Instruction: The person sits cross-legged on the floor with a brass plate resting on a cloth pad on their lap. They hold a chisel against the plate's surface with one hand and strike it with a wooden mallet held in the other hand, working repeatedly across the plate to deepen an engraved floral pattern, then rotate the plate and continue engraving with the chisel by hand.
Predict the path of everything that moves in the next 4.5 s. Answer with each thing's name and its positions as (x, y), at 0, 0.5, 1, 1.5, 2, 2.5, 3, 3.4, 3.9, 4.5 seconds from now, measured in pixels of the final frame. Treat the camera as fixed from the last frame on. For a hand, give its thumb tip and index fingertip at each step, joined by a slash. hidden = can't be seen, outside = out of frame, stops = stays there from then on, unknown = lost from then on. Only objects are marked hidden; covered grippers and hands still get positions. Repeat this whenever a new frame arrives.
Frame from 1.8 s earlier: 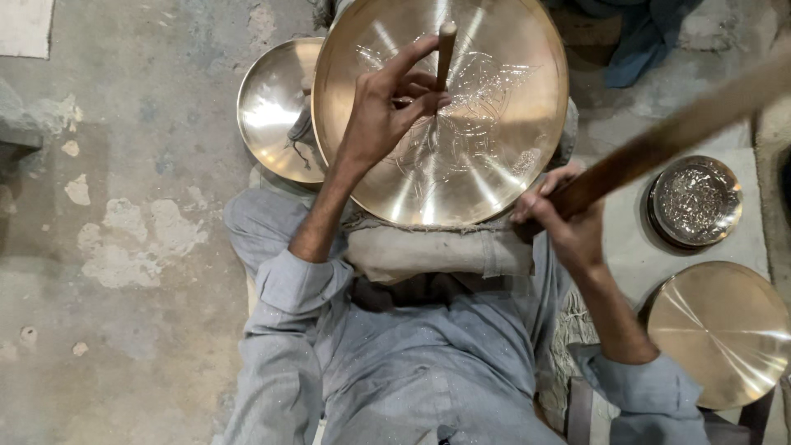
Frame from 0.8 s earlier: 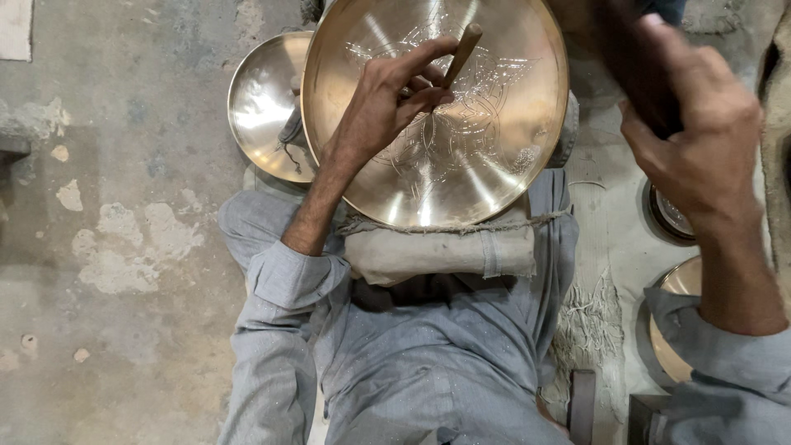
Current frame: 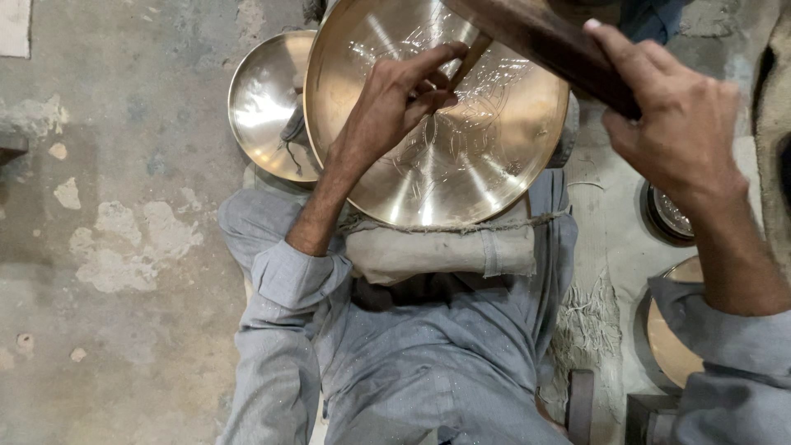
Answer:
slim metal chisel: (465, 67) (461, 67) (455, 65) (455, 69) (450, 70) (444, 72) (439, 75) (441, 79) stops
dark wooden mallet stick: (556, 47) (612, 53) (597, 49) (609, 45) (577, 35) (519, 30) (608, 26) (514, 33) (492, 33) (494, 32)
left hand: (452, 86)/(468, 52) (453, 90)/(464, 46) (446, 91)/(456, 49) (446, 96)/(455, 56) (444, 96)/(452, 55) (439, 98)/(441, 57) (440, 99)/(435, 59) (438, 103)/(436, 63) (432, 106)/(434, 66) (433, 106)/(435, 70)
right hand: (608, 104)/(612, 19) (609, 77)/(612, 1) (600, 75)/(599, 10) (602, 66)/outside (590, 69)/(593, 9) (594, 68)/(578, 14) (589, 62)/(605, 16) (621, 68)/(604, 23) (583, 64)/(561, 25) (594, 64)/(566, 8)

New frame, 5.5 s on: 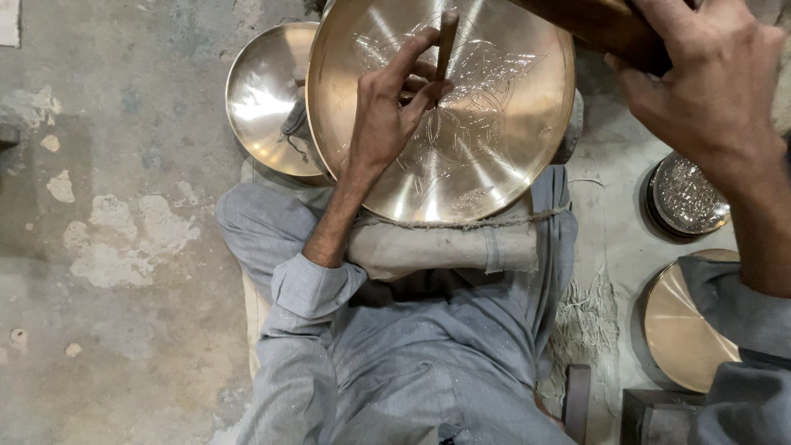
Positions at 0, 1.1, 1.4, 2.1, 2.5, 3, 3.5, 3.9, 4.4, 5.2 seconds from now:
slim metal chisel: (444, 52) (444, 51) (445, 54) (443, 54) (445, 57) (452, 62) (454, 70) (457, 76) (458, 82) (463, 89)
dark wooden mallet stick: (599, 22) (613, 26) (610, 35) (596, 30) (585, 34) (614, 45) (608, 49) (525, 42) (540, 59) (571, 88)
left hand: (449, 83)/(440, 33) (448, 80)/(440, 33) (445, 83)/(442, 40) (444, 85)/(439, 41) (444, 85)/(444, 46) (448, 94)/(448, 51) (445, 96)/(451, 56) (445, 100)/(454, 65) (446, 100)/(457, 67) (448, 111)/(464, 74)
right hand: (630, 60)/(642, 4) (611, 44)/(611, 13) (606, 58)/(605, 28) (612, 53)/(609, 19) (601, 60)/(604, 18) (604, 70)/(608, 26) (601, 73)/(603, 31) (608, 90)/(597, 37) (594, 98)/(596, 40) (600, 121)/(601, 70)

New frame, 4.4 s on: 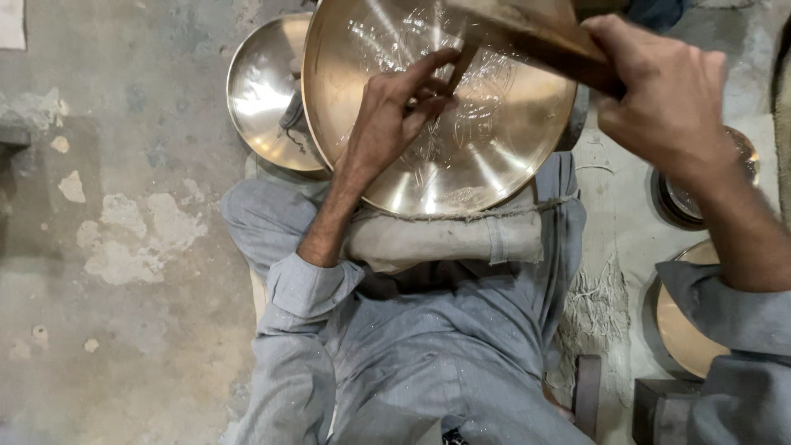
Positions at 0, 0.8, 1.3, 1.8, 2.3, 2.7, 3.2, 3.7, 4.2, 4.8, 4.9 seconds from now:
slim metal chisel: (460, 69) (465, 77) (426, 41) (457, 42) (462, 43) (466, 48) (476, 51) (468, 53) (461, 49) (476, 57) (479, 60)
dark wooden mallet stick: (544, 42) (577, 72) (587, 58) (621, 62) (594, 35) (626, 54) (643, 54) (651, 52) (582, 37) (624, 62) (617, 81)
left hand: (448, 89)/(459, 54) (451, 100)/(465, 61) (433, 68)/(425, 24) (442, 73)/(454, 27) (448, 74)/(460, 31) (450, 77)/(463, 33) (454, 77)/(473, 35) (450, 84)/(463, 37) (446, 76)/(458, 33) (455, 84)/(471, 40) (458, 84)/(479, 44)
right hand: (602, 81)/(603, 19) (608, 105)/(608, 52) (611, 112)/(619, 67) (592, 104)/(636, 47) (636, 71)/(633, 10) (603, 73)/outside (612, 83)/(634, 1) (625, 82)/(635, 16) (638, 85)/(626, 18) (614, 101)/(627, 61) (605, 112)/(614, 77)

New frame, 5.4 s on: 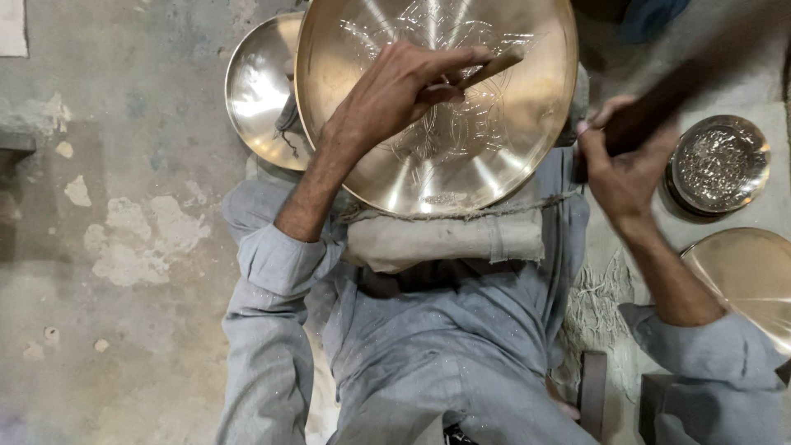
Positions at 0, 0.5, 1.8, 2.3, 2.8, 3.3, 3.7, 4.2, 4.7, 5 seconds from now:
slim metal chisel: (487, 72) (458, 46) (478, 63) (468, 56) (463, 51) (478, 60) (485, 72) (486, 76) (461, 53) (472, 57)
dark wooden mallet stick: (674, 89) (609, 50) (558, 53) (586, 70) (658, 52) (642, 67) (559, 63) (558, 73) (648, 65) (649, 54)
left hand: (460, 85)/(488, 52) (448, 79)/(457, 28) (459, 83)/(483, 49) (451, 76)/(472, 36) (449, 77)/(463, 34) (457, 86)/(478, 44) (458, 89)/(487, 57) (458, 91)/(483, 68) (451, 84)/(460, 39) (454, 83)/(472, 41)
right hand: (592, 123)/(605, 106) (613, 96)/(649, 35) (610, 114)/(610, 76) (605, 117)/(612, 89) (606, 98)/(637, 50) (600, 106)/(617, 80) (594, 127)/(602, 97) (599, 135)/(603, 108) (610, 101)/(638, 53) (609, 90)/(630, 39)

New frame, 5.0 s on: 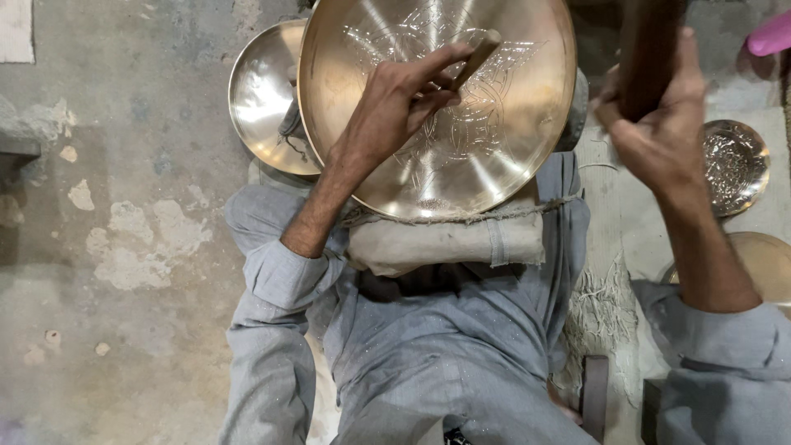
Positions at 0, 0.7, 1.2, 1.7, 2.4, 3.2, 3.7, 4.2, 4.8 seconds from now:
slim metal chisel: (472, 63) (479, 80) (470, 71) (476, 76) (493, 97) (479, 79) (478, 86) (468, 72) (485, 88)
dark wooden mallet stick: (648, 59) (607, 69) (567, 66) (564, 65) (632, 146) (674, 71) (671, 82) (580, 75) (578, 99)
left hand: (455, 88)/(472, 47) (456, 99)/(479, 63) (451, 95)/(467, 56) (458, 98)/(476, 63) (464, 111)/(496, 87) (459, 99)/(480, 61) (456, 106)/(479, 69) (455, 99)/(471, 57) (459, 105)/(485, 80)
right hand: (609, 95)/(629, 45) (609, 115)/(615, 96) (637, 125)/(630, 91) (626, 112)/(631, 79) (600, 140)/(610, 127) (622, 114)/(638, 86) (623, 134)/(641, 102) (641, 125)/(639, 97) (609, 135)/(614, 122)

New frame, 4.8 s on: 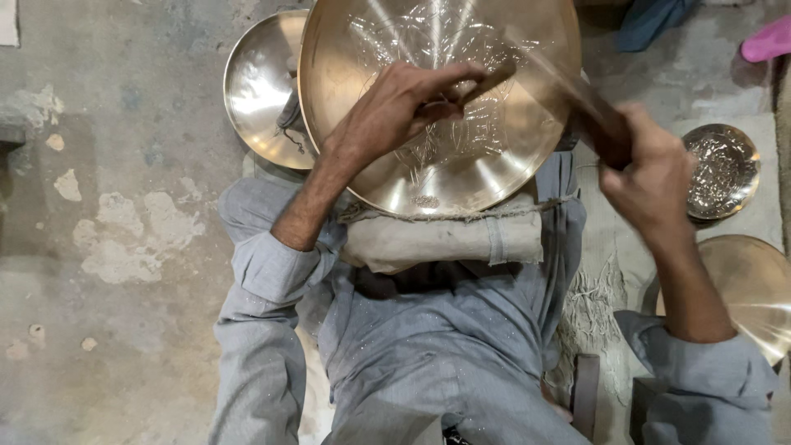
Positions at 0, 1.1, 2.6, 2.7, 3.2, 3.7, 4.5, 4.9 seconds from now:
large engraved brass plate: (439, 78) (439, 78) (736, 12) outside (786, 122) (466, 42) (431, 84) (431, 84)
slim metal chisel: (484, 85) (399, 54) (507, 63) (566, 63) (551, 99) (310, 161) (381, 260) (441, 253)
dark wooden mallet stick: (578, 99) (573, 118) (489, 310) stops
left hand: (459, 102)/(486, 77) (411, 95)/(404, 42) (528, 61)/(527, 44) (585, 52)/(597, 21) (567, 78)/(585, 66) (338, 150)/(321, 166) (361, 264)/(381, 237) (440, 284)/(428, 235)
right hand: (606, 136)/(611, 124) (606, 174)/(600, 140) outside outside outside (611, 70)/(605, 49) (520, 226)/(516, 195) (493, 265)/(487, 256)

